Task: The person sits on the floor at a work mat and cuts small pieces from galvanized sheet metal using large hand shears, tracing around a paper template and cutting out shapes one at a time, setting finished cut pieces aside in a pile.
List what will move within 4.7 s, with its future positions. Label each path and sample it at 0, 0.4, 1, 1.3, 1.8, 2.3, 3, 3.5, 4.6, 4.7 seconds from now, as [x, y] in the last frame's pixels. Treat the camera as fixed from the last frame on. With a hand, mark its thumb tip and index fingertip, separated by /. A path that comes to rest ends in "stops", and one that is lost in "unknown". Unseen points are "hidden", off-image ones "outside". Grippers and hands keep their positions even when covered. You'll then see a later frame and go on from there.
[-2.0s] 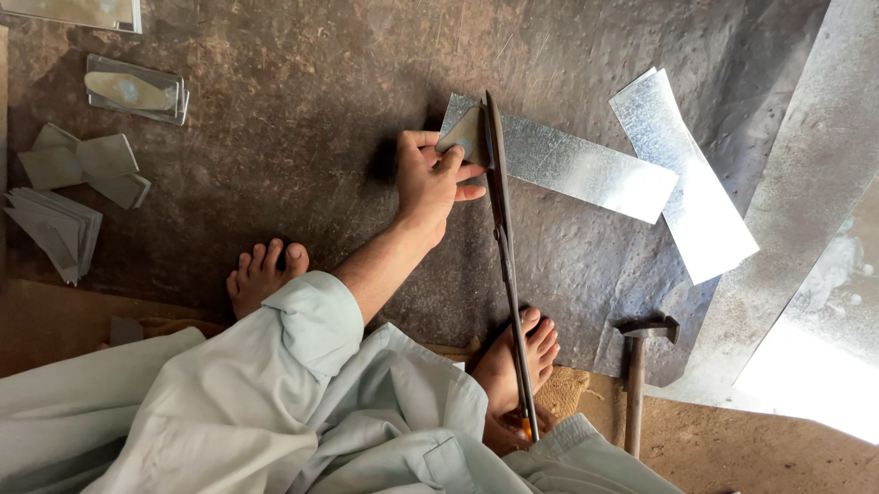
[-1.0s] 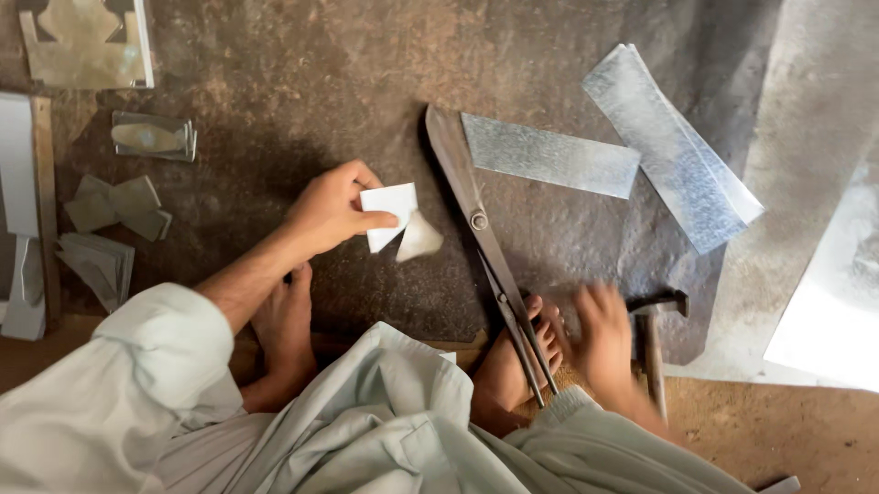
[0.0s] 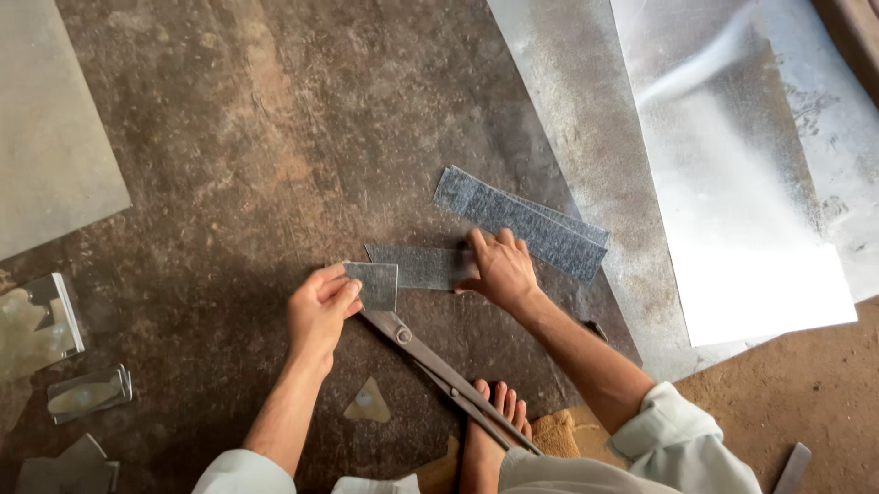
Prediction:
large shears with orange handle tips: [404, 335] [404, 335] [404, 335] [404, 335] [404, 335] [393, 358] [406, 306] [343, 276] [325, 297] [325, 297]
galvanized metal strip: [437, 269] [442, 258] [398, 330] [447, 350] [436, 361] [402, 331] [273, 198] [326, 200] [338, 201] [332, 211]
small four-sided metal piece: [372, 285] [381, 271] [369, 339] [361, 360] [367, 370] [349, 347] [245, 232] [289, 239] [271, 332] [269, 334]
left hand: [356, 283]/[346, 267] [361, 269]/[349, 253] [354, 338]/[345, 333] [355, 355]/[340, 355] [359, 366]/[341, 361] [337, 345]/[319, 344] [241, 230]/[214, 235] [281, 245]/[260, 248] [290, 351]/[294, 363] [282, 354]/[263, 361]
right hand: [459, 294]/[474, 245] [472, 277]/[477, 255] [413, 302]/[401, 276] [392, 375]/[367, 335] [383, 403]/[368, 353] [430, 405]/[435, 365] [514, 424]/[512, 418] [442, 393]/[439, 375] [385, 287]/[387, 264] [358, 227]/[337, 166]

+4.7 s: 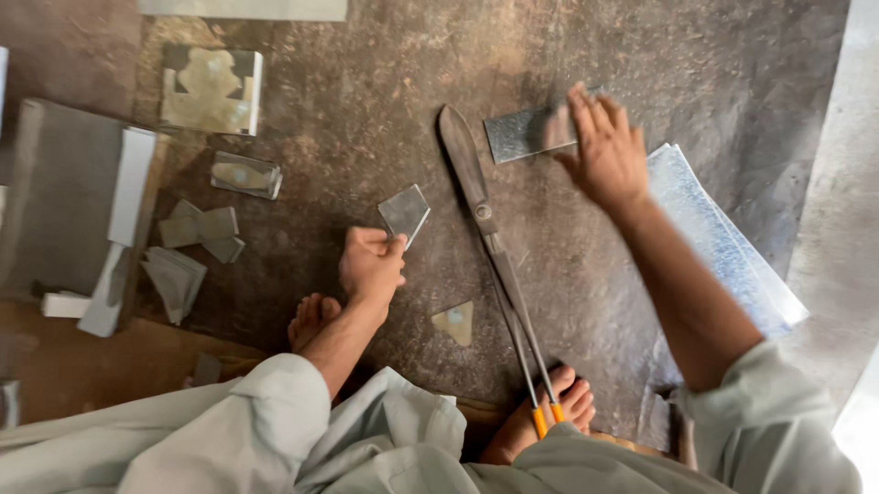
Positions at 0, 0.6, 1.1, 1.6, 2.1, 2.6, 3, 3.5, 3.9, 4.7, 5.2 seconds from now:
large shears with orange handle tips: [483, 213] [483, 213] [483, 213] [483, 213] [483, 213] [483, 213] [483, 213] [483, 213] [508, 217] [498, 186] [497, 192]
galvanized metal strip: [536, 132] [561, 166] [573, 183] [538, 277] [519, 306] [532, 309] [529, 303] [533, 263] [463, 87] [500, 114] [497, 122]
small four-sided metal piece: [404, 213] [405, 210] [401, 209] [404, 221] [492, 269] [491, 283] [494, 283] [489, 239] [422, 84] [453, 108] [451, 113]
left hand: [406, 237]/[386, 233] [411, 241]/[371, 203] [411, 241]/[371, 207] [393, 227]/[374, 214] [476, 278]/[469, 249] [480, 300]/[471, 276] [485, 302]/[481, 270] [476, 255]/[469, 224] [421, 99]/[403, 65] [446, 127]/[432, 97] [446, 132]/[433, 102]
right hand: [543, 160]/[566, 87] [551, 208]/[600, 164] [560, 219]/[623, 180] [551, 295]/[549, 270] [528, 320]/[533, 283] [494, 336]/[505, 302] [504, 328]/[510, 303] [538, 369]/[554, 355] [579, 417]/[592, 421] [546, 400]/[544, 374] [528, 357]/[543, 358]

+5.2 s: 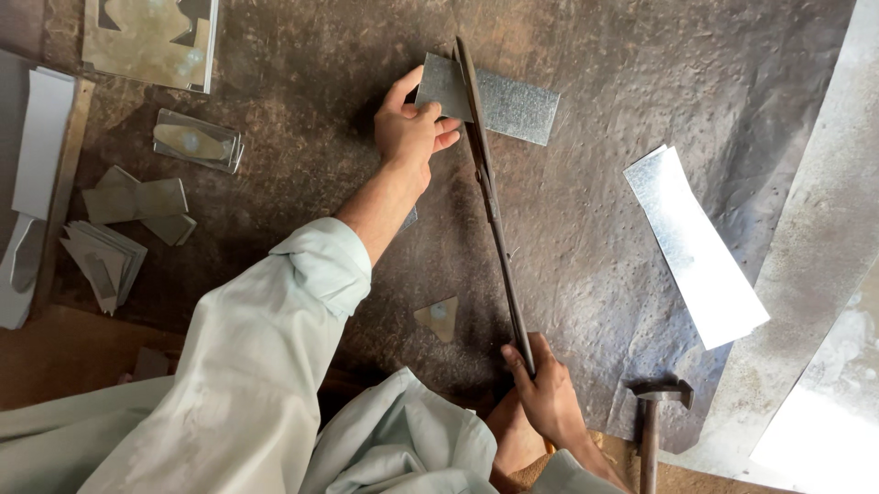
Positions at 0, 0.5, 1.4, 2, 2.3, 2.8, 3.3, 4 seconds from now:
large shears with orange handle tips: [486, 178] [481, 179] [485, 233] [485, 233] [485, 233] [485, 233] [482, 227] [503, 229]
galvanized metal strip: [493, 102] [513, 114] [535, 137] [526, 292] [494, 309] [485, 310] [456, 141] [434, 69]
small four-sided metal piece: [442, 86] [439, 95] [377, 215] [500, 278] [470, 294] [467, 294] [427, 136] [405, 75]
left hand: [435, 107]/[422, 71] [429, 115]/[423, 82] [366, 249]/[357, 191] [485, 257]/[491, 227] [455, 280]/[448, 262] [453, 282]/[443, 264] [421, 136]/[398, 114] [397, 70]/[373, 61]
right hand: [508, 351]/[520, 351] [504, 360]/[520, 364] [531, 167]/[561, 123] [531, 289]/[529, 262] [488, 329]/[504, 277] [464, 334]/[490, 280] [513, 396]/[542, 384] [539, 393]/[528, 389]

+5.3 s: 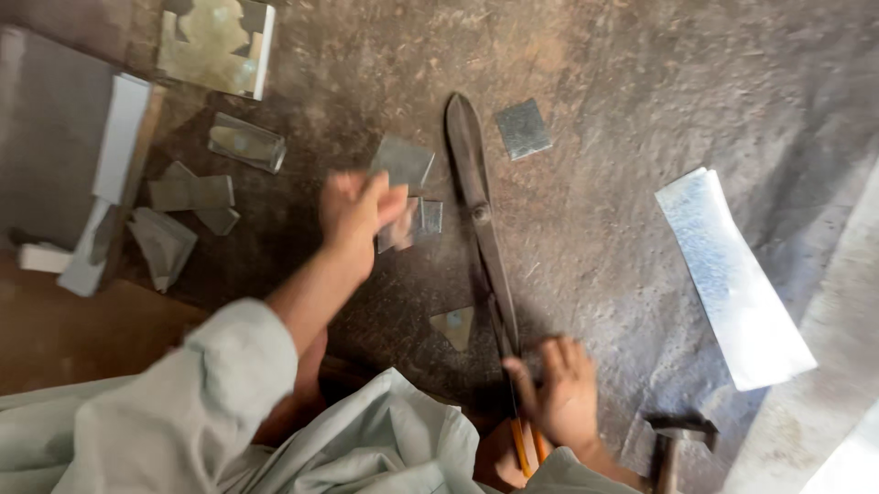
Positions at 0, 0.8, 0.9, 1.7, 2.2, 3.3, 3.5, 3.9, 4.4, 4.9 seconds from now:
large shears with orange handle tips: [481, 214] [483, 218] [483, 218] [483, 218] [483, 218] [501, 219] [508, 219] [496, 219] [493, 205] [495, 205]
galvanized metal strip: [729, 280] [710, 249] [714, 278] [702, 300] [541, 346] [525, 144] [512, 68] [501, 51] [537, 128] [533, 133]
small four-sided metal piece: [402, 162] [400, 213] [409, 213] [520, 284] [485, 284] [440, 118] [426, 59] [413, 46] [447, 104] [452, 106]
left hand: [394, 179]/[386, 182] [392, 235]/[372, 207] [403, 225]/[386, 201] [495, 294]/[489, 264] [474, 303]/[461, 274] [432, 147]/[415, 115] [421, 55]/[404, 23] [413, 70]/[388, 29] [439, 126]/[426, 87] [444, 130]/[434, 90]
right hand: [507, 353]/[534, 337] [672, 302]/[760, 259] [675, 311]/[766, 270] [720, 294]/[722, 274] [502, 353]/[509, 314] [528, 418]/[560, 431] [544, 424]/[555, 436] [530, 434]/[523, 407] [519, 420]/[521, 388] [505, 377]/[522, 383]

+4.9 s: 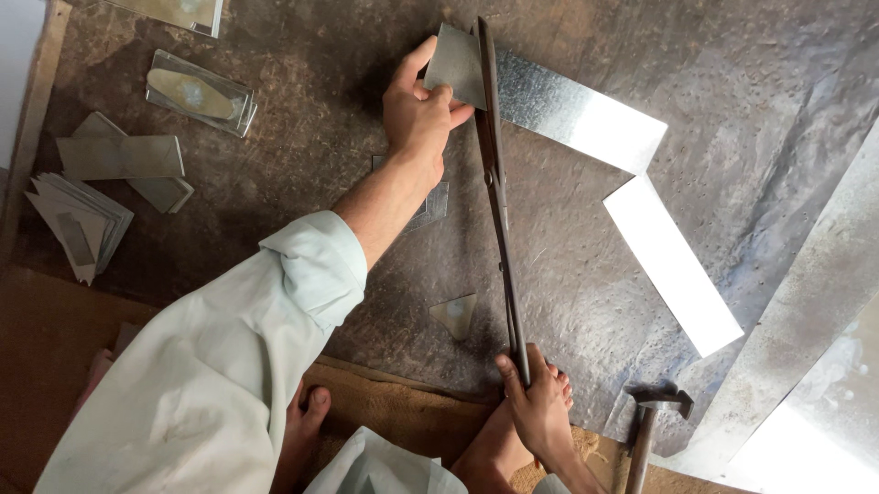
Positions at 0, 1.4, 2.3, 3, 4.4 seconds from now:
large shears with orange handle tips: [496, 181] [489, 230] [489, 230] [489, 230] [500, 209]
galvanized metal strip: [549, 104] [547, 133] [534, 346] [530, 343] [535, 103]
small four-sided metal piece: [456, 65] [452, 193] [456, 313] [454, 316] [452, 120]
left hand: [447, 92]/[435, 42] [439, 183]/[432, 145] [444, 306]/[430, 290] [443, 306]/[429, 286] [434, 121]/[413, 106]
right hand: [501, 359]/[513, 362] [540, 164]/[581, 101] [464, 362]/[487, 293] [462, 355]/[468, 306] [527, 402]/[532, 369]

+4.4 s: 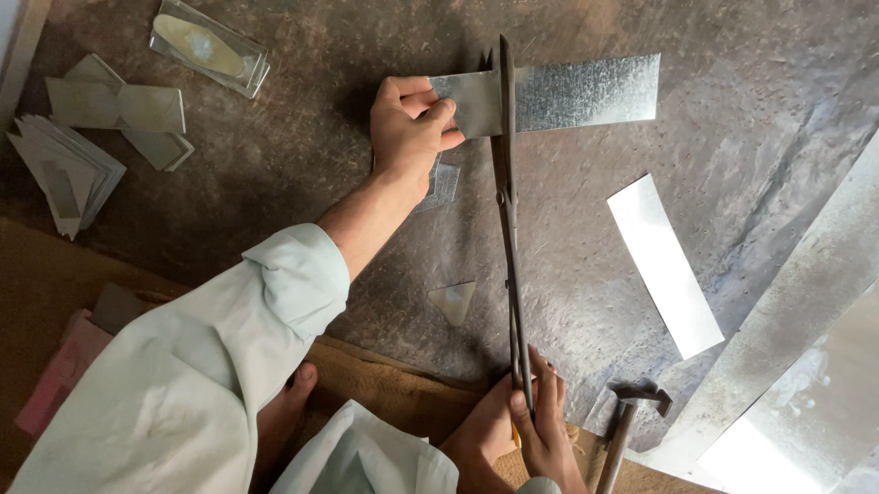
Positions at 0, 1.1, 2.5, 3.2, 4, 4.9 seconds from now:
large shears with orange handle tips: [507, 199] [484, 205] [484, 205] [515, 236] [513, 223] [489, 224]
galvanized metal strip: [552, 96] [553, 98] [501, 290] [480, 25] [539, 135] [535, 145]
small four-sided metal piece: [467, 104] [394, 137] [473, 271] [428, 5] [489, 108] [393, 148]
left hand: [449, 103]/[428, 86] [383, 182]/[347, 132] [454, 282]/[454, 261] [417, 31]/outside [471, 130]/[470, 83] [368, 136]/[361, 125]
right hand: [515, 391]/[521, 360] [551, 152]/[596, 74] [471, 323]/[481, 300] [523, 430]/[516, 416] [504, 382]/[512, 364] [510, 313]/[522, 315]

